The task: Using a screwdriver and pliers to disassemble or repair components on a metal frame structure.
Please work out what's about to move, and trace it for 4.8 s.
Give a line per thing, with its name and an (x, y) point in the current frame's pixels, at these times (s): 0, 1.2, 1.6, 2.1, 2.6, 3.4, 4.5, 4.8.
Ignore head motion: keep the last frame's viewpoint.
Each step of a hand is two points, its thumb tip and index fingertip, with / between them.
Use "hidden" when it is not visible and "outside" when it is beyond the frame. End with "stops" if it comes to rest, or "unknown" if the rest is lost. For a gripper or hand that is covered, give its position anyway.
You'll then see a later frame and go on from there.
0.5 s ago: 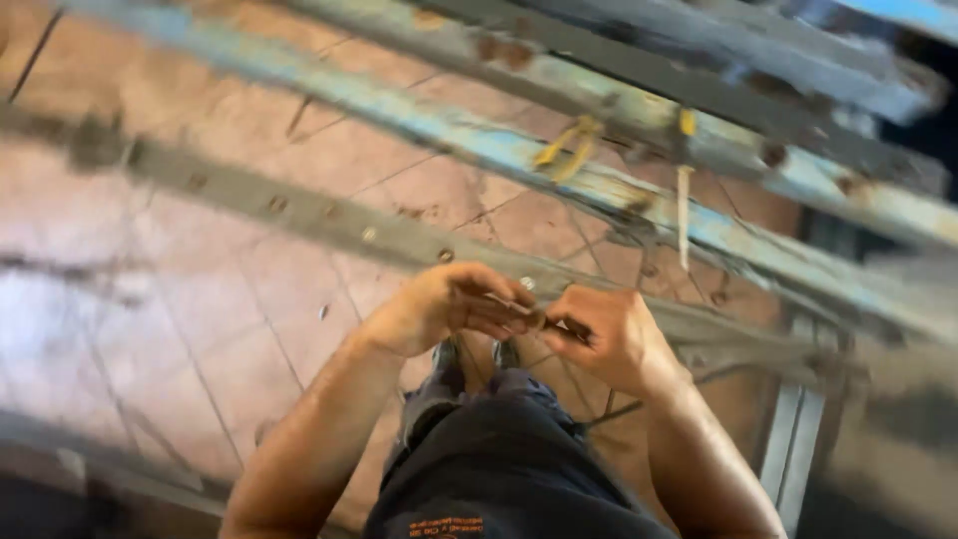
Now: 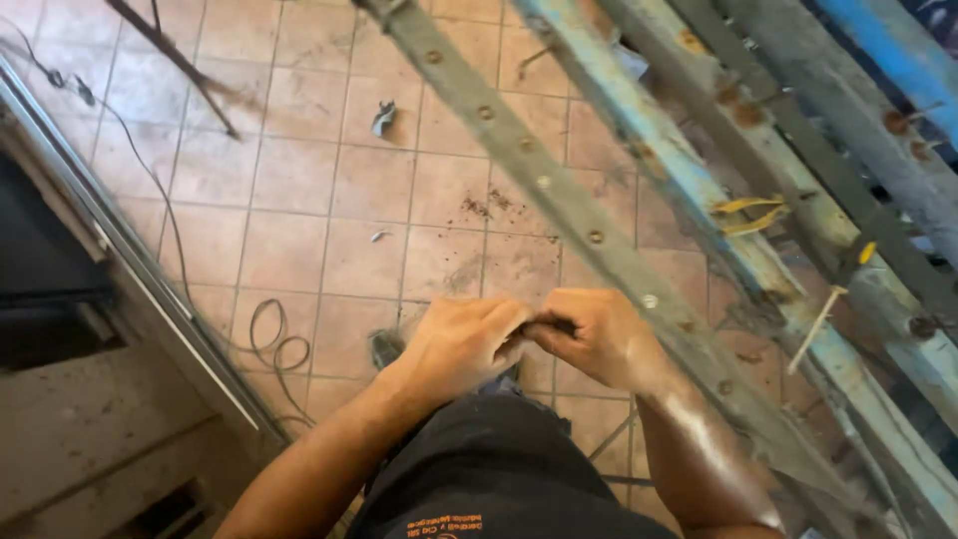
rusty bolt with nut: (536, 322) (34, 123) outside outside outside outside outside outside
left hand: (526, 339)/(521, 323) (38, 143)/(62, 153) outside outside outside outside outside outside
right hand: (532, 329)/(544, 333) (35, 94)/(7, 80) outside outside outside outside outside outside

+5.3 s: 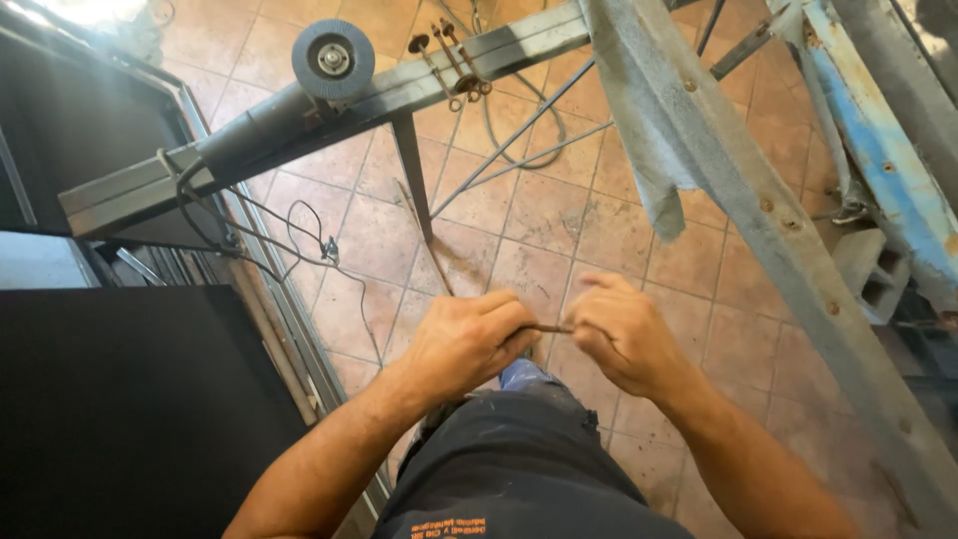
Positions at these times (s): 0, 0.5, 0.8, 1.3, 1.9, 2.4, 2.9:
rusty bolt with nut: (546, 328) (534, 336) (520, 343) (489, 356) (502, 300) (513, 74) (510, 62)
left hand: (534, 331)/(525, 333) (521, 332)/(510, 336) (510, 338)/(494, 345) (479, 348)/(459, 354) (488, 288)/(470, 298) (515, 90)/(523, 97) (520, 81)/(525, 52)
right hand: (563, 338)/(581, 341) (548, 344)/(561, 341) (527, 359)/(547, 346) (495, 372)/(509, 347) (505, 305)/(527, 303) (517, 157)/(506, 146) (524, 71)/(520, 63)

